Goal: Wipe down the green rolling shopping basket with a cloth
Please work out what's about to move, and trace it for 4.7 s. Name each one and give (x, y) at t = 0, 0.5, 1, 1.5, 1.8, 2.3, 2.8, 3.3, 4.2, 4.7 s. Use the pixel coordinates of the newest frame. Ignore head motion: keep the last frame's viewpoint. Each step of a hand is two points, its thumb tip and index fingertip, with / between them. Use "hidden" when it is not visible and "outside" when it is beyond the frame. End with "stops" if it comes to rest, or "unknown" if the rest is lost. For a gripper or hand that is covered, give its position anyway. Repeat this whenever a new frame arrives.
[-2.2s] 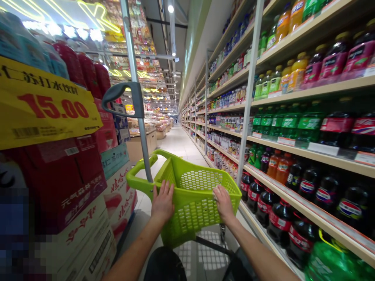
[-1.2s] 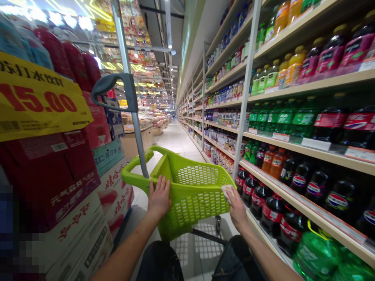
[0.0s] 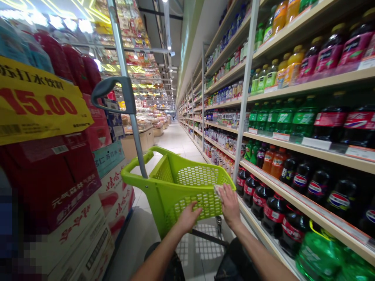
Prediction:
green rolling shopping basket: (183, 190) (182, 191) (183, 193) (182, 193) (183, 192) (183, 193) (183, 192) (187, 193) (194, 194) (195, 191)
small white cloth: (219, 191) (207, 189) (192, 206) (163, 202) (152, 203) (170, 182) (178, 181) (177, 179) (174, 169) (177, 169)
left hand: (200, 208)/(199, 202) (180, 220)/(184, 204) (166, 220)/(172, 202) (149, 222)/(155, 203) (140, 222)/(147, 202) (136, 190)/(138, 175) (141, 191)/(142, 176) (151, 194)/(153, 177) (171, 189)/(172, 183) (171, 184)/(170, 179)
right hand: (226, 200)/(218, 189) (216, 201)/(207, 191) (198, 208)/(187, 202) (169, 204)/(159, 199) (154, 205)/(147, 201) (178, 187)/(169, 179) (183, 186)/(176, 180) (186, 188)/(175, 179) (181, 174)/(168, 171) (184, 174)/(172, 170)

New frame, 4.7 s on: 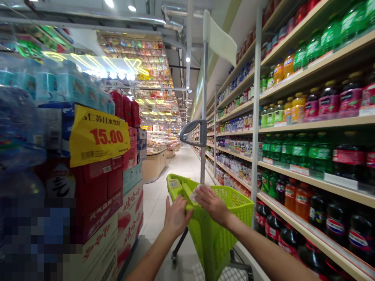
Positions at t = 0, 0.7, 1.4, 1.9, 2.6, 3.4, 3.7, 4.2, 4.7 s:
green rolling shopping basket: (213, 219) (212, 220) (212, 216) (213, 215) (213, 217) (205, 216) (204, 220) (203, 218) (200, 218)
small white cloth: (196, 194) (198, 188) (204, 232) (202, 214) (196, 172) (228, 203) (230, 201) (215, 200) (188, 197)
left hand: (190, 208)/(189, 203) (187, 213)/(188, 197) (189, 213)/(188, 197) (189, 213)/(188, 196) (188, 215)/(189, 206) (208, 211)/(205, 197) (215, 219)/(215, 201) (212, 198)/(214, 190) (187, 199)/(190, 192)
right hand: (202, 200)/(192, 195) (202, 200)/(195, 193) (213, 239)/(204, 228) (211, 229)/(203, 216) (202, 181)/(194, 175) (235, 205)/(227, 198) (238, 209)/(229, 197) (219, 202)/(219, 186) (220, 205)/(218, 196)

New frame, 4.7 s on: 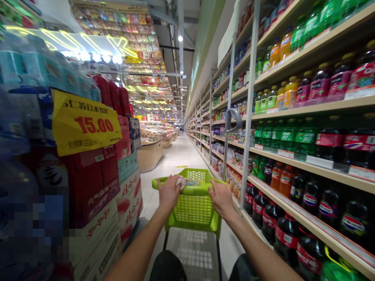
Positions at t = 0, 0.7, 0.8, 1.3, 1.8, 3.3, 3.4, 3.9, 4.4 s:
small white cloth: (181, 183) (194, 185) (179, 181) (173, 180) (182, 182) (179, 183) (189, 186) (183, 185) (183, 184)
left hand: (180, 184)/(182, 178) (190, 186)/(194, 180) (177, 183)/(179, 178) (173, 180)/(172, 178) (181, 185)/(182, 178) (176, 186)/(178, 179) (183, 189)/(186, 181) (177, 189)/(181, 181) (177, 188)/(180, 180)
right hand: (210, 188)/(209, 181) (215, 193)/(211, 188) (216, 193)/(212, 188) (218, 194)/(213, 189) (218, 194)/(213, 189) (218, 195)/(214, 188) stops

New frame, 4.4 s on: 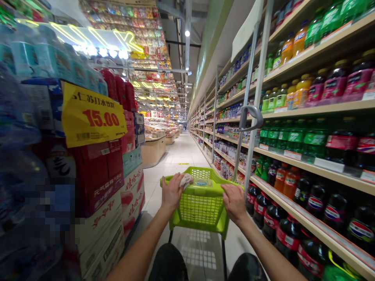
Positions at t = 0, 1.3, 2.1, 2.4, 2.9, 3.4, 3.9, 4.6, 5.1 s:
small white cloth: (186, 180) (211, 182) (228, 185) (235, 179) (218, 185) (215, 183) (228, 182) (210, 183) (208, 185)
left hand: (180, 184)/(183, 176) (212, 188)/(210, 173) (197, 194)/(192, 180) (196, 192)/(191, 180) (195, 192)/(191, 180) (199, 192)/(195, 180) (202, 191)/(197, 180) (195, 190)/(192, 181) (197, 183)/(195, 174)
right hand: (225, 193)/(220, 186) (217, 187)/(214, 174) (231, 191)/(226, 183) (238, 179)/(233, 181) (225, 194)/(218, 187) (221, 192)/(214, 185) (230, 191)/(223, 184) (215, 191)/(209, 184) (209, 196)/(209, 178)

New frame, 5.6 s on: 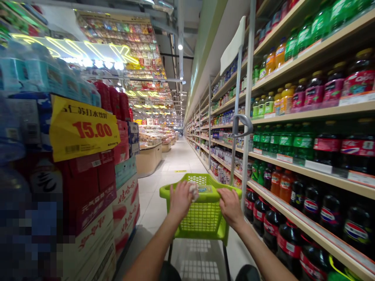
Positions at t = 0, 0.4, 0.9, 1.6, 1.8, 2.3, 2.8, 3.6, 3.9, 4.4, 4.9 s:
small white cloth: (194, 191) (197, 192) (194, 193) (172, 189) (186, 192) (167, 192) (189, 191) (174, 187) (194, 188) (206, 189) (220, 189)
left hand: (187, 192)/(190, 186) (189, 195)/(193, 188) (197, 200)/(197, 190) (170, 194)/(174, 186) (179, 199)/(183, 189) (175, 198)/(179, 187) (189, 197)/(189, 188) (175, 190)/(175, 183) (192, 191)/(192, 184) (207, 197)/(204, 182) (189, 209)/(184, 189)
right hand: (222, 199)/(216, 191) (220, 202)/(215, 192) (222, 203)/(217, 193) (221, 204)/(217, 193) (220, 204)/(216, 193) (221, 204)/(218, 193) (220, 204)/(218, 194) (219, 205)/(215, 193) (221, 206)/(216, 193) (210, 194)/(206, 181) (223, 195)/(219, 187)

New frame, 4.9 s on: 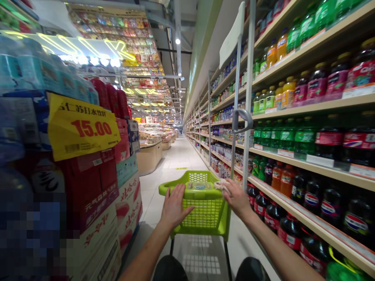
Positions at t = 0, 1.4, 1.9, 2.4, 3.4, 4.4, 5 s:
small white cloth: (221, 185) (221, 187) (222, 187) (212, 189) (200, 187) (222, 181) (215, 182)
left hand: (191, 206)/(186, 186) (189, 199)/(184, 186) (190, 197)/(187, 185) (189, 196)/(185, 186) (191, 200)/(188, 186) (186, 192)/(182, 188) (210, 206)/(204, 193)
right hand: (225, 191)/(220, 183) (225, 195)/(218, 187) (223, 194)/(218, 184) (215, 188)/(210, 179) (201, 193)/(198, 184) (228, 184)/(223, 178) (216, 186)/(211, 181)

